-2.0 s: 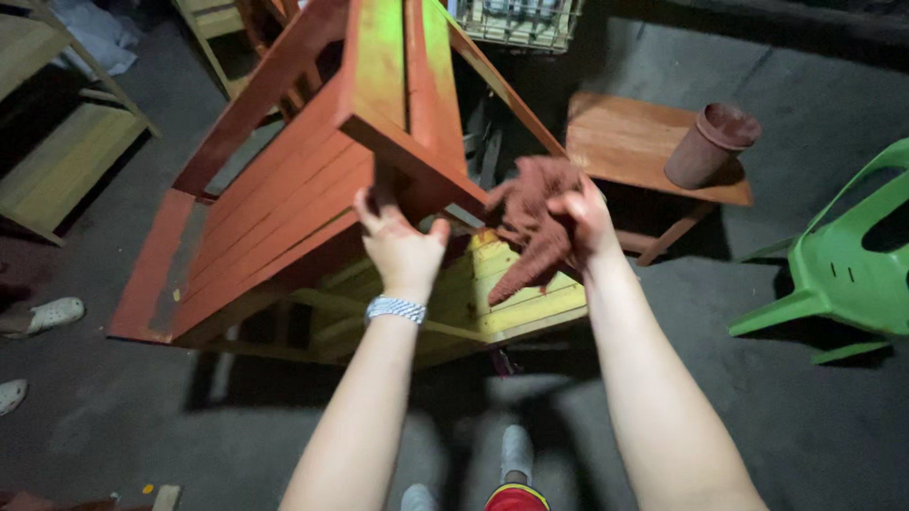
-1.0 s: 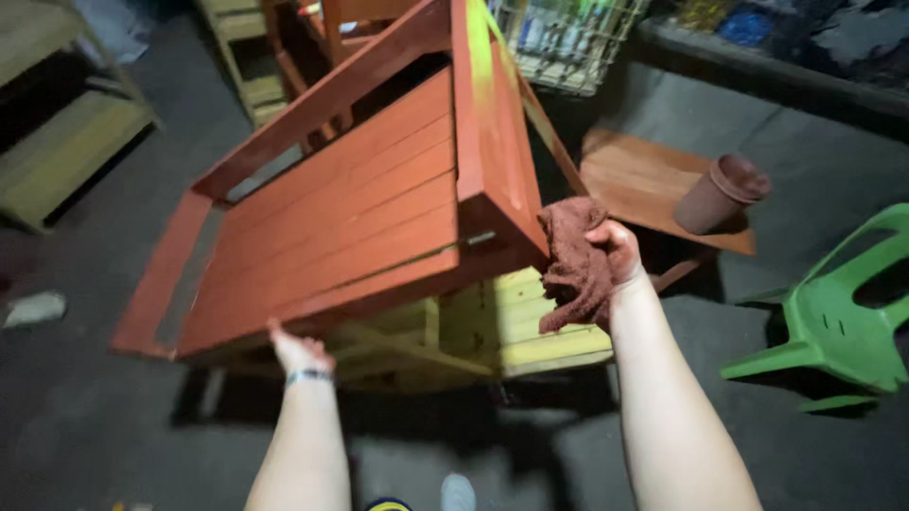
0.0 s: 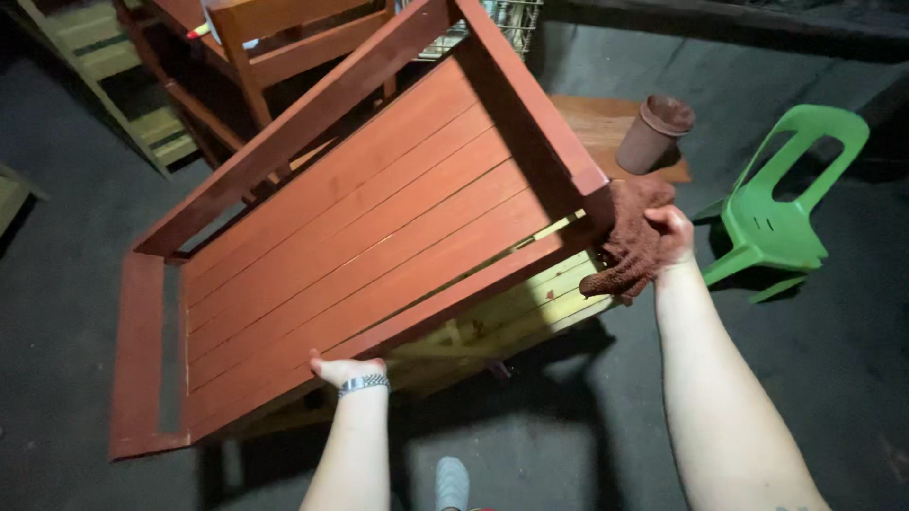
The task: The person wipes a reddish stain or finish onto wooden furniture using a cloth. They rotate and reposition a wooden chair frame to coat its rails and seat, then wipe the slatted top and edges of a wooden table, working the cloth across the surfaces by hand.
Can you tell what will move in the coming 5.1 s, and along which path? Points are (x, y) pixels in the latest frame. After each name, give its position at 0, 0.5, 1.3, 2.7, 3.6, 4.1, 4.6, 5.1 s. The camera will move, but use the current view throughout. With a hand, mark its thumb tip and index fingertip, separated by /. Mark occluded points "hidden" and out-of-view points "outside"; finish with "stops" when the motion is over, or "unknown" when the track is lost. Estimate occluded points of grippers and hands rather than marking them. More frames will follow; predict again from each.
reddish wooden slatted shelf table: (369, 255) (386, 253) (419, 236) (524, 258) (529, 274) (514, 313) (520, 306) (520, 306)
reddish-brown stained cloth: (631, 237) (661, 257) (521, 348) (580, 405) (566, 403) (556, 443) (549, 420) (474, 369)
left hand: (311, 351)/(330, 337) (330, 354)/(347, 338) (358, 353)/(376, 349) (450, 328)/(452, 334) (480, 333)/(473, 359) (476, 382)/(485, 418) (495, 359)/(492, 375) (395, 256)/(402, 252)
right hand: (656, 208)/(642, 198) (691, 235)/(680, 222) (567, 306)/(532, 311) (637, 401)/(616, 385) (603, 381)/(641, 414) (591, 425)/(621, 457) (580, 397)/(609, 413) (513, 356)/(500, 344)

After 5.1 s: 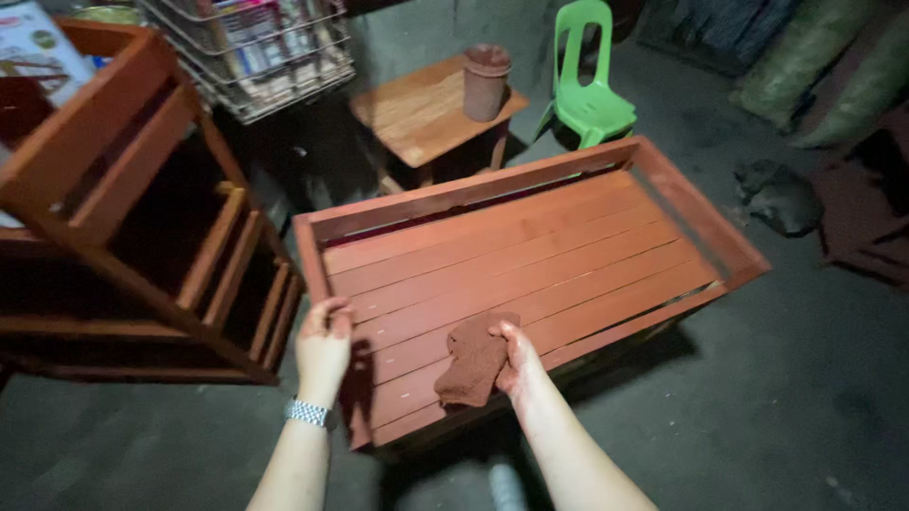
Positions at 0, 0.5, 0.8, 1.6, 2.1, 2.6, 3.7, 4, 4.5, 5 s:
reddish wooden slatted shelf table: (511, 284) (511, 284) (517, 280) (436, 325) (306, 400) (284, 427) (255, 433) stops
reddish-brown stained cloth: (473, 359) (428, 388) (431, 388) (379, 419) (256, 491) (240, 492) (329, 384) (277, 400) (362, 352) (513, 279)
left hand: (343, 316)/(346, 309) (362, 334)/(378, 334) (350, 319)/(386, 329) (301, 330)/(338, 320) (175, 387)/(233, 378) (151, 392)/(194, 382) (299, 385)/(295, 374) (257, 431)/(234, 406) (259, 465)/(205, 418) (274, 467)/(234, 417)
right hand: (497, 326)/(478, 324) (429, 348)/(411, 351) (419, 344)/(404, 352) (356, 369)/(352, 382) (230, 432)/(227, 442) (220, 440)/(210, 443) (360, 390)/(360, 332) (278, 451)/(262, 390) (389, 367)/(385, 352) (513, 298)/(529, 276)

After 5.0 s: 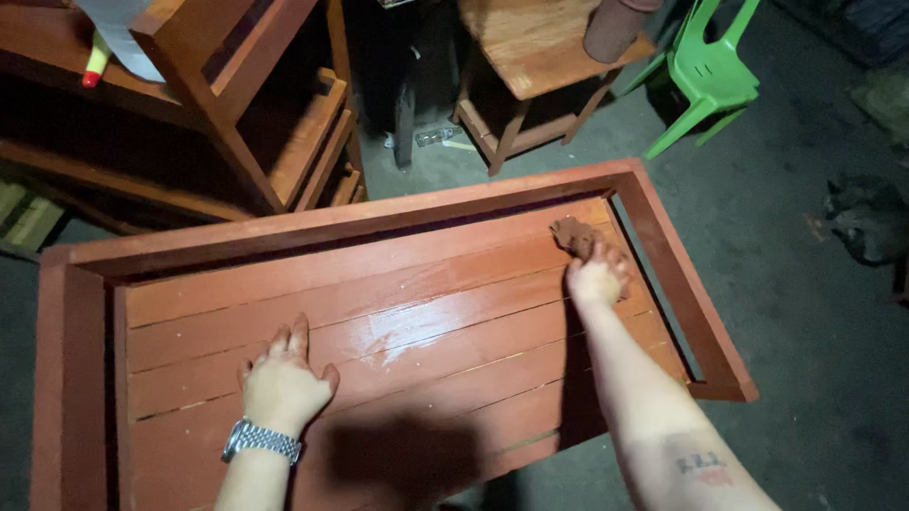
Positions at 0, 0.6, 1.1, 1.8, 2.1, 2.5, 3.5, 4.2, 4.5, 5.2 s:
reddish-brown stained cloth: (579, 241) (388, 276) (336, 288) (382, 288) (472, 275) (269, 393) (434, 311) (576, 277) (573, 276) (276, 303)
left hand: (329, 370)/(296, 315) (211, 350)/(193, 328) (195, 397)/(180, 379) (227, 364)/(211, 340) (206, 362)/(193, 337) (178, 373)/(167, 351) (340, 357)/(340, 339) (403, 352)/(402, 339) (390, 353)/(390, 340) (260, 365)/(240, 348)
right hand: (575, 261)/(597, 243) (366, 324)/(399, 265) (330, 313)/(332, 266) (385, 322)/(385, 277) (477, 278)/(493, 247) (305, 364)/(304, 322) (445, 350)/(436, 323) (570, 306)/(574, 283) (573, 298)/(575, 279) (282, 278)/(280, 263)

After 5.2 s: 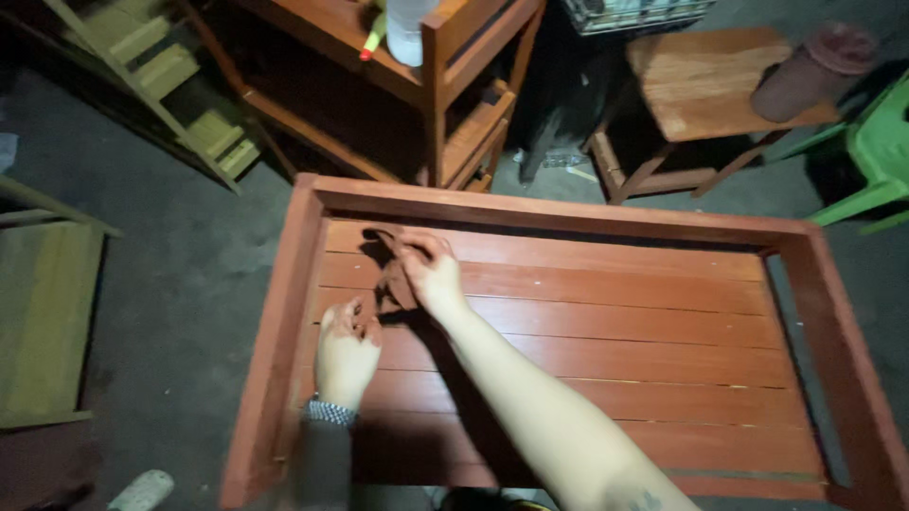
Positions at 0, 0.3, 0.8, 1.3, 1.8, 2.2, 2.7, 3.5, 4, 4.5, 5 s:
reddish-brown stained cloth: (395, 273) (352, 250) (358, 247) (431, 261) (552, 280) (636, 287) (681, 275) (654, 257) (642, 254) (502, 240) (377, 226)
left hand: (370, 321)/(357, 301) (370, 359)/(362, 332) (379, 369)/(376, 348) (390, 347)/(390, 330) (457, 331)/(457, 318) (485, 335)/(484, 323) (499, 325)/(498, 312) (482, 308)/(481, 298) (465, 310)/(467, 299) (429, 312)/(429, 297) (394, 338)/(385, 337)
right hand: (406, 252)/(407, 239) (347, 252)/(361, 226) (337, 279)/(344, 249) (414, 290)/(418, 244) (548, 286)/(548, 260) (636, 291)/(638, 266) (663, 282)/(671, 269) (717, 233)/(687, 225) (674, 225)/(673, 254) (518, 216)/(536, 260) (400, 195)/(393, 210)

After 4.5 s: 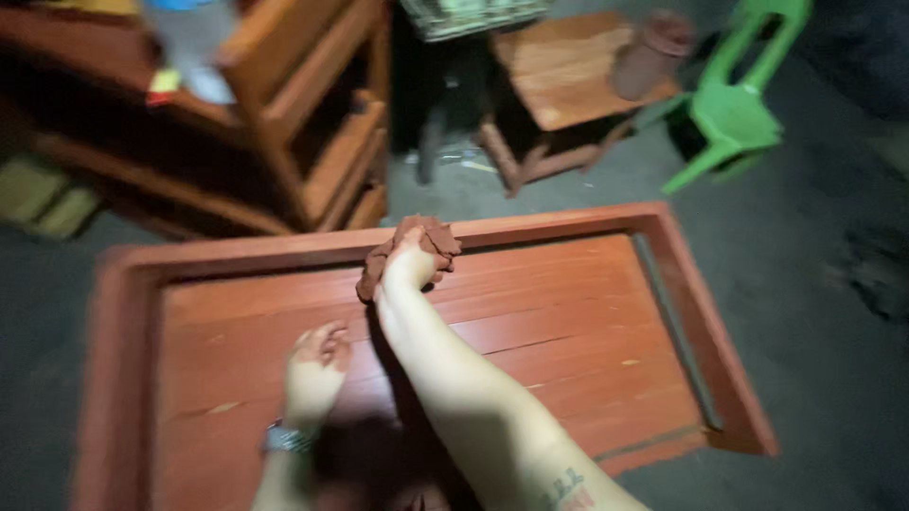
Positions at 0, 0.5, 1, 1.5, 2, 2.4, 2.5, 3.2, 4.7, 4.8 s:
reddish-brown stained cloth: (408, 250) (268, 260) (256, 255) (249, 280) (384, 292) (537, 250) (599, 213) (537, 197) (180, 226) (170, 230)
left hand: (342, 343)/(340, 327) (307, 381)/(296, 382) (308, 375)/(298, 373) (228, 360)/(259, 322) (351, 297)/(375, 269) (423, 282)/(441, 263) (422, 290)/(441, 277) (356, 286)/(369, 276) (287, 366)/(295, 356) (286, 369)/(299, 356)
right hand: (418, 224)/(445, 263) (287, 224)/(284, 239) (272, 215)/(250, 217) (312, 242)/(266, 222) (388, 339)/(398, 272) (528, 251)/(543, 238) (579, 216)/(590, 204) (519, 231)/(543, 203) (191, 271)/(187, 219) (183, 271)/(175, 226)

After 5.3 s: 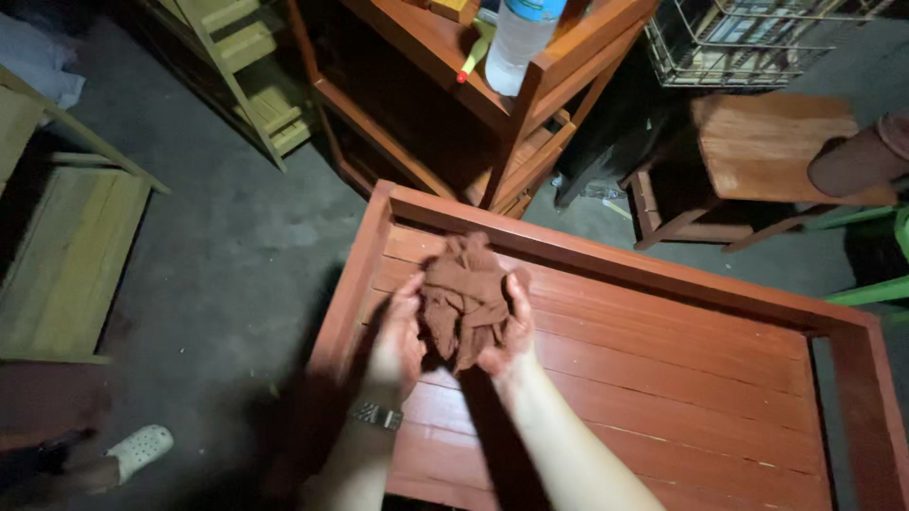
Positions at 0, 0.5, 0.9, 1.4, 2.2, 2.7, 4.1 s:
reddish-brown stained cloth: (463, 298) (421, 262) (409, 231) (399, 293) (396, 337) (423, 158) (457, 423)
left hand: (406, 300)/(421, 274) (372, 312)/(375, 296) (389, 386)/(392, 375) (367, 401)/(383, 402) (276, 355)/(297, 342) (274, 372)/(310, 355) (403, 359)/(412, 339)
right hand: (512, 281)/(469, 254) (426, 238)/(407, 235) (398, 209)/(394, 221) (377, 300)/(381, 277) (399, 322)/(397, 315) (416, 179)/(420, 148) (473, 401)/(438, 392)

